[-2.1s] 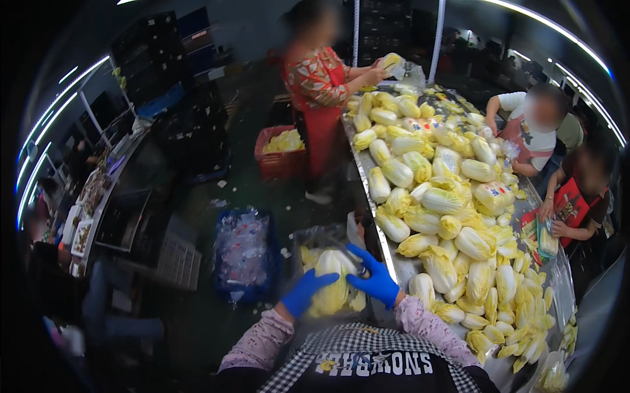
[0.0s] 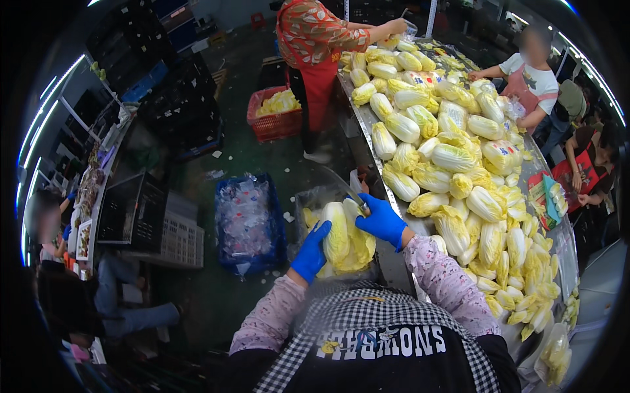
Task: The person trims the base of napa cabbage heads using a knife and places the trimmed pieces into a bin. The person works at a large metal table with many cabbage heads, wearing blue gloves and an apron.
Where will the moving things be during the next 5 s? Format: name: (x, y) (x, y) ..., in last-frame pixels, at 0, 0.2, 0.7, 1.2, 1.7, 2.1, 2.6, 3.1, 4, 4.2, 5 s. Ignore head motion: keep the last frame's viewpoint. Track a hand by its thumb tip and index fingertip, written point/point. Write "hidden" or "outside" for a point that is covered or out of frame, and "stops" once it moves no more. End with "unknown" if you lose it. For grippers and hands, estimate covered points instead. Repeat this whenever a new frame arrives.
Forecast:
curved knife: (346, 191) (330, 194) (353, 187) (368, 201) (327, 234) (317, 246) (354, 233) (359, 195) (407, 212) (460, 239) (497, 313)
napa cabbage head: (340, 234) (335, 223) (327, 232) (345, 245) (335, 247) (315, 260) (319, 248) (318, 241) (387, 251) (417, 267) (462, 326)
left hand: (331, 224)/(339, 216) (343, 225)/(342, 212) (321, 228)/(336, 214) (346, 241)/(352, 227) (346, 251)/(344, 232) (328, 265)/(325, 247) (330, 259)/(320, 231) (317, 234)/(324, 216) (374, 233)/(388, 231) (419, 239)/(435, 247) (469, 315)/(476, 306)
right hand: (357, 221)/(352, 197) (350, 222)/(345, 197) (362, 207)/(366, 190) (368, 228)/(367, 213) (363, 242)/(360, 229) (345, 251)/(344, 240) (341, 250)/(348, 229) (355, 222)/(359, 217) (393, 246)/(402, 226) (436, 268)/(443, 254) (472, 334)/(484, 322)

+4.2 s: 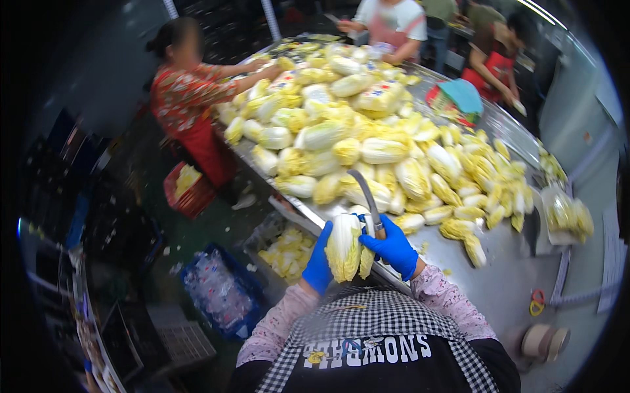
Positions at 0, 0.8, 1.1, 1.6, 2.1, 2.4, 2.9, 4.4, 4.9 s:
curved knife: (369, 198) (467, 232) (455, 247) (450, 230) (441, 232) (440, 234) (441, 237) (432, 208) (447, 217)
napa cabbage head: (345, 248) (432, 267) (414, 263) (423, 253) (423, 248) (423, 249) (421, 246) (418, 232) (391, 240)
left hand: (328, 224)/(352, 220) (434, 254)/(439, 241) (424, 243)/(428, 246) (438, 244)/(436, 223) (429, 246)/(427, 222) (433, 256)/(432, 226) (430, 251)/(426, 224) (428, 250)/(416, 218) (387, 226)/(400, 218)
right hand: (361, 238)/(364, 221) (453, 266)/(460, 248) (451, 276)/(457, 262) (441, 257)/(446, 244) (432, 256)/(442, 234) (435, 257)/(442, 234) (431, 253)/(441, 231) (433, 241)/(434, 231) (440, 247)/(451, 228)

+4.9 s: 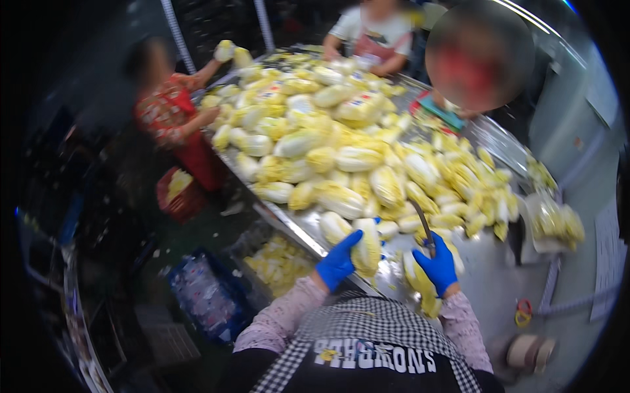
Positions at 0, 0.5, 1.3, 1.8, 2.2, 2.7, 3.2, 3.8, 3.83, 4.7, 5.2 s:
curved knife: (424, 225) (399, 221) (417, 238) (449, 228) (454, 229) (462, 212) (418, 196) (326, 225) (319, 218) (244, 276) (257, 268)
napa cabbage head: (366, 246) (377, 244) (366, 244) (387, 250) (431, 130) (421, 113) stops
napa cabbage head: (421, 171) (421, 171) (421, 171) (421, 171) (421, 171) (426, 171) (403, 226) (317, 256) (311, 255) (252, 287) (244, 302)
left hand: (359, 230)/(375, 223) (386, 235)/(382, 222) (372, 228)/(387, 218) (409, 239)/(407, 245) (430, 134)/(413, 134) (428, 163)/(415, 154) (408, 222)/(413, 212) (327, 253)/(324, 236) (321, 253)/(314, 235) (255, 283)/(258, 266) (253, 304)/(249, 282)
right hand: (416, 255)/(429, 236) (389, 250)/(393, 241) (416, 262)/(419, 254) (431, 248)/(425, 245) (436, 248)/(428, 247) (448, 232)/(444, 230) (405, 227)/(410, 210) (327, 254)/(333, 232) (322, 254)/(328, 232) (275, 268)/(260, 254) (282, 265)/(280, 258)

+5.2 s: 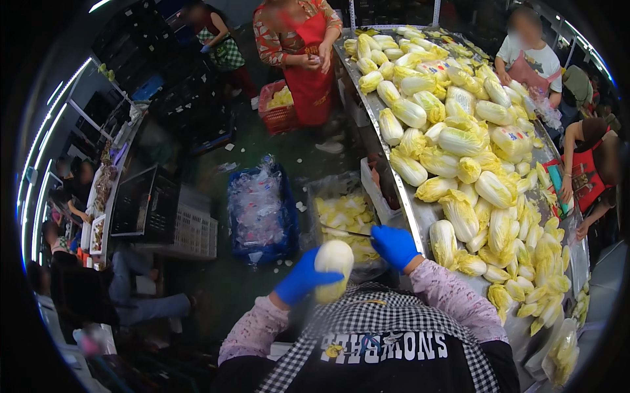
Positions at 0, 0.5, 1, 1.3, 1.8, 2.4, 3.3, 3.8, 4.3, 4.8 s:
curved knife: (348, 232) (348, 219) (381, 209) (382, 199) (365, 202) (352, 181) (354, 206) (382, 196) (482, 251) (499, 266)
napa cabbage head: (333, 269) (348, 251) (353, 242) (363, 243) (357, 241) (340, 236) (313, 254) (369, 229) (427, 251) (477, 281)
left hand: (341, 276)/(344, 248) (336, 229)/(351, 228) (335, 214)/(359, 219) (360, 231)/(356, 211) (357, 240)/(347, 209) (330, 221)/(340, 213) (311, 250)/(341, 235) (359, 213)/(373, 205) (428, 264)/(444, 236) (477, 296)/(483, 263)
right hand: (373, 242)/(376, 235) (348, 254)/(356, 221) (371, 238)/(374, 223) (375, 236)/(377, 221) (369, 235)/(370, 203) (360, 221)/(362, 198) (363, 231)/(360, 210) (375, 235)/(385, 212) (460, 286)/(463, 270) (482, 290)/(500, 277)

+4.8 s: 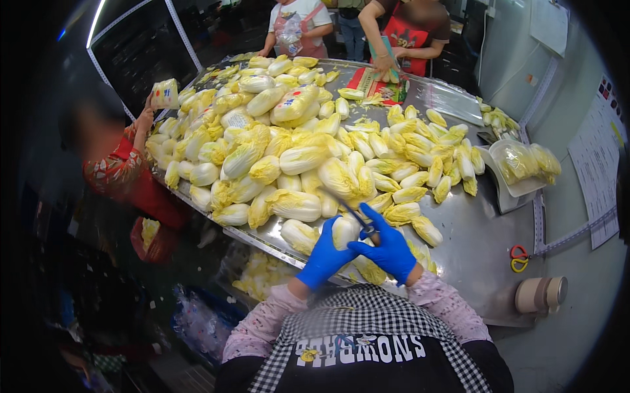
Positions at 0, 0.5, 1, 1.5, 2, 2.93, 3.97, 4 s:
curved knife: (349, 210) (302, 226) (316, 197) (359, 179) (347, 199) (396, 202) (363, 192) (364, 192)
napa cabbage head: (345, 239) (286, 246) (312, 229) (316, 235) (331, 234) (332, 231) (352, 227) (353, 229)
left hand: (362, 247)/(343, 219) (253, 236)/(278, 225) (302, 232)/(299, 213) (308, 221)/(311, 210) (328, 228)/(328, 209) (316, 209)/(346, 199) (353, 219)/(349, 201) (354, 219)/(351, 202)
right hand: (355, 242)/(363, 214) (313, 237)/(307, 208) (316, 243)/(323, 220) (344, 230)/(347, 222) (344, 245)/(343, 225) (399, 231)/(401, 221) (368, 227)/(371, 213) (366, 227)/(369, 214)

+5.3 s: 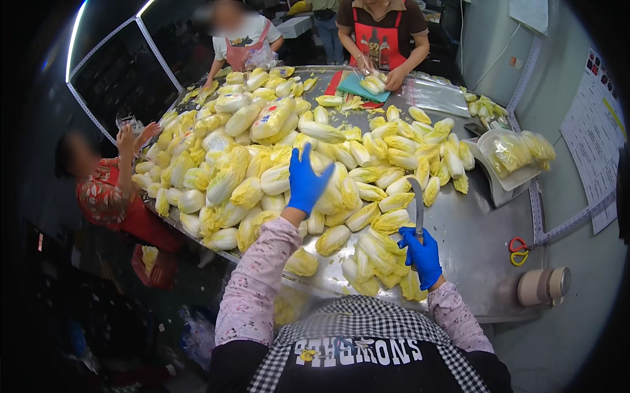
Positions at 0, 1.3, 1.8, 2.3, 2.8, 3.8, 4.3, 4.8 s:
curved knife: (418, 204) (415, 219) (361, 179) (358, 139) (338, 205) (244, 251) (190, 268) (207, 340)
napa cabbage head: (321, 132) (348, 114) (348, 114) hidden hidden hidden hidden hidden
napa cabbage head: (298, 261) (298, 261) (298, 261) (298, 261) (298, 261) (262, 282) (225, 325) (227, 338)
left hand: (332, 166)/(306, 143) (350, 244)/(345, 218) (354, 222)/(347, 187) (343, 168)/(342, 144) (303, 264)/(300, 255) (266, 289)/(252, 268) (206, 341)/(221, 312) (224, 347)/(210, 331)
right hand: (407, 232)/(403, 231) (416, 241)/(425, 220) (363, 200)/(373, 189) (355, 155)/(366, 153) (349, 225)/(351, 226) (272, 288)/(260, 256) (214, 289)/(209, 272) (220, 320)/(210, 314)

